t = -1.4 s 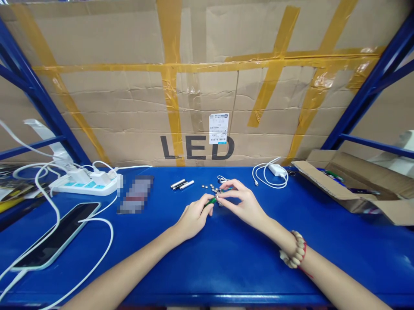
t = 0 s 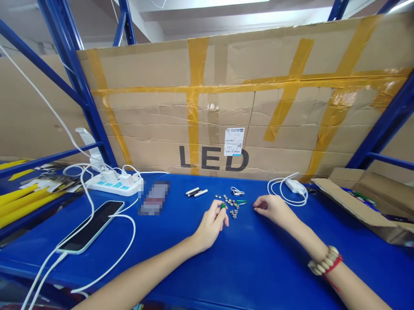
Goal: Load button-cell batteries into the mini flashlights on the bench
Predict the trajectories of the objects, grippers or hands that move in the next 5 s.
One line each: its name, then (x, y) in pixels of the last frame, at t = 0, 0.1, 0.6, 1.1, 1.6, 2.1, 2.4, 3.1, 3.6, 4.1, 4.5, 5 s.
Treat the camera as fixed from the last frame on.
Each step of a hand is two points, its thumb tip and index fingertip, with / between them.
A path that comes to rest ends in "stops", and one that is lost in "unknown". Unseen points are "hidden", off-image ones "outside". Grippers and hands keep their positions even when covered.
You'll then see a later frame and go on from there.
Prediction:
green mini flashlight body: (221, 208) (223, 208) (230, 225) (229, 225) (234, 229) (235, 236) (234, 239) (231, 223) (230, 222) (228, 225) (227, 228) (225, 227)
small metal flashlight end cap: (254, 208) (253, 206) (242, 211) (241, 216) (241, 222) (241, 230) (239, 232) (236, 218) (234, 219) (235, 222) (235, 227) (240, 216)
left hand: (226, 208)/(227, 210) (227, 209)/(229, 211) (239, 223)/(242, 222) (234, 218)/(241, 217) (232, 225)/(241, 226) (234, 230)/(241, 229) (231, 228)/(239, 227) (227, 216)/(236, 216) (227, 217)/(235, 218) (227, 220)/(235, 218) (229, 223)/(237, 222) (231, 222)/(237, 220)
right hand: (256, 209)/(254, 208) (253, 208)/(252, 205) (243, 213)/(239, 208) (244, 216)/(240, 208) (240, 223)/(241, 219) (239, 231)/(243, 240) (236, 234)/(241, 245) (235, 217)/(241, 219) (235, 217)/(234, 215) (234, 221)/(236, 219) (233, 224)/(238, 225) (232, 221)/(239, 226)

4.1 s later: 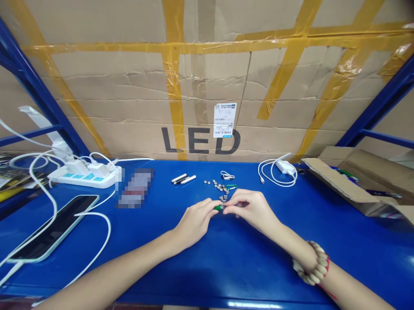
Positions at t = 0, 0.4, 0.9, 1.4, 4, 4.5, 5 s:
green mini flashlight body: (218, 208) (216, 212) (215, 210) (208, 198) (208, 189) stops
small metal flashlight end cap: (224, 208) (224, 212) (229, 201) (233, 191) (240, 193) stops
right hand: (222, 211)/(225, 207) (221, 213)/(227, 213) (220, 210)/(227, 214) (234, 192)/(241, 194) unknown

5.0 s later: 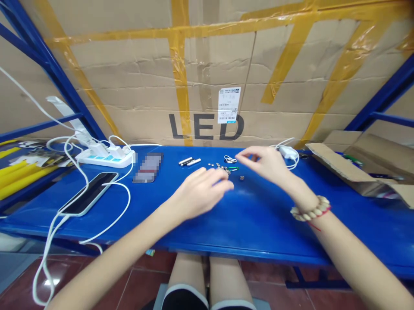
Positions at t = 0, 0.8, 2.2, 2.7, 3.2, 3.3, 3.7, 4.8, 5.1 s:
green mini flashlight body: (211, 173) (210, 172) (219, 187) (221, 184) (220, 179) (219, 178) (222, 177) (227, 186) (230, 191)
small metal flashlight end cap: (242, 177) hidden hidden hidden (239, 178) (242, 177) (235, 171) (233, 183) (236, 189)
left hand: (223, 185)/(227, 183) (217, 171)/(216, 169) (223, 184)/(218, 183) (223, 182)/(218, 181) (221, 177)/(219, 176) (221, 174)/(218, 176) (222, 174)/(224, 177) (226, 180)/(230, 179) (227, 184)/(231, 184)
right hand: (238, 159)/(238, 160) (231, 179)/(227, 174) (227, 174)/(225, 175) (223, 178)/(223, 178) (240, 177)/(240, 176) (241, 177)/(241, 176) (235, 166)/(233, 167) (231, 180)/(231, 178) (232, 185)/(234, 185)

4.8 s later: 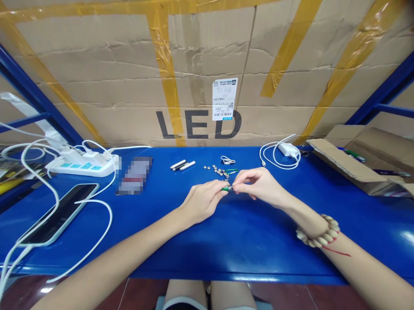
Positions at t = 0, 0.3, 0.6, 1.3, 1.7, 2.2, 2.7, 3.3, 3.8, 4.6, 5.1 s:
green mini flashlight body: (225, 189) (226, 195) (225, 198) (224, 192) (222, 190) (221, 189) (224, 193) (222, 193) (225, 192) (221, 184) (225, 189)
small metal flashlight end cap: (232, 187) (233, 193) (232, 197) (228, 191) (229, 189) (230, 187) (232, 192) (228, 192) (229, 189) (230, 183) (232, 188)
left hand: (225, 191)/(230, 188) (226, 196)/(231, 193) (226, 201)/(230, 198) (224, 195)/(230, 191) (224, 191)/(233, 187) (225, 188)/(230, 185) (226, 195)/(232, 196) (224, 194)/(229, 193) (226, 196)/(236, 184) (222, 186)/(227, 179) (223, 191)/(231, 187)
right hand: (231, 191)/(231, 187) (232, 196)/(234, 195) (230, 199)/(232, 200) (226, 194)/(233, 203) (226, 190)/(231, 200) (232, 190)/(231, 185) (232, 196)/(232, 193) (226, 193)/(234, 197) (227, 195)/(235, 196) (237, 186)/(230, 181) (238, 188)/(234, 187)

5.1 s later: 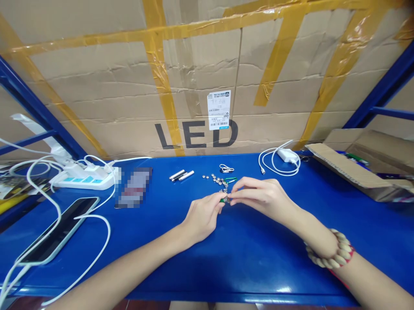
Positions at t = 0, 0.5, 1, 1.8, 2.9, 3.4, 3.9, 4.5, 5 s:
left hand: (220, 203)/(229, 198) (220, 205)/(229, 204) (220, 208)/(225, 210) (219, 205)/(224, 208) (220, 202)/(228, 198) (220, 201)/(225, 201) (220, 206)/(226, 208) (221, 204)/(227, 206) (220, 204)/(227, 204)
right hand: (235, 200)/(231, 199) (234, 200)/(230, 201) (227, 206)/(230, 205) (224, 203)/(228, 205) (226, 204)/(227, 202) (226, 202)/(227, 200) (227, 204)/(226, 208) (227, 203)/(227, 207) (226, 202)/(229, 205)

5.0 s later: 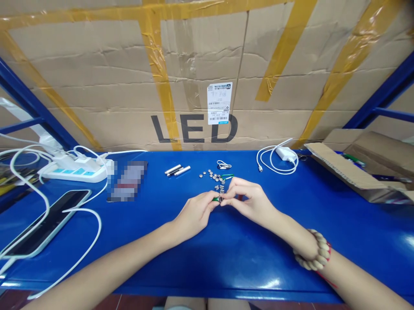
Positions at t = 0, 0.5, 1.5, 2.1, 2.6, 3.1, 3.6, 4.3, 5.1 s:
left hand: (216, 201)/(222, 201) (217, 201)/(223, 199) (220, 205)/(221, 206) (219, 200)/(226, 193) (216, 193)/(221, 194) (217, 195)/(224, 193) (218, 196)/(223, 193) (219, 197)/(224, 195) (217, 203)/(214, 207)
right hand: (222, 199)/(224, 203) (222, 199)/(225, 202) (225, 207)/(227, 204) (222, 201)/(227, 200) (225, 194)/(222, 190) (224, 195)/(222, 192) (224, 196)/(223, 193) (223, 195)/(221, 193) (219, 203)/(223, 204)

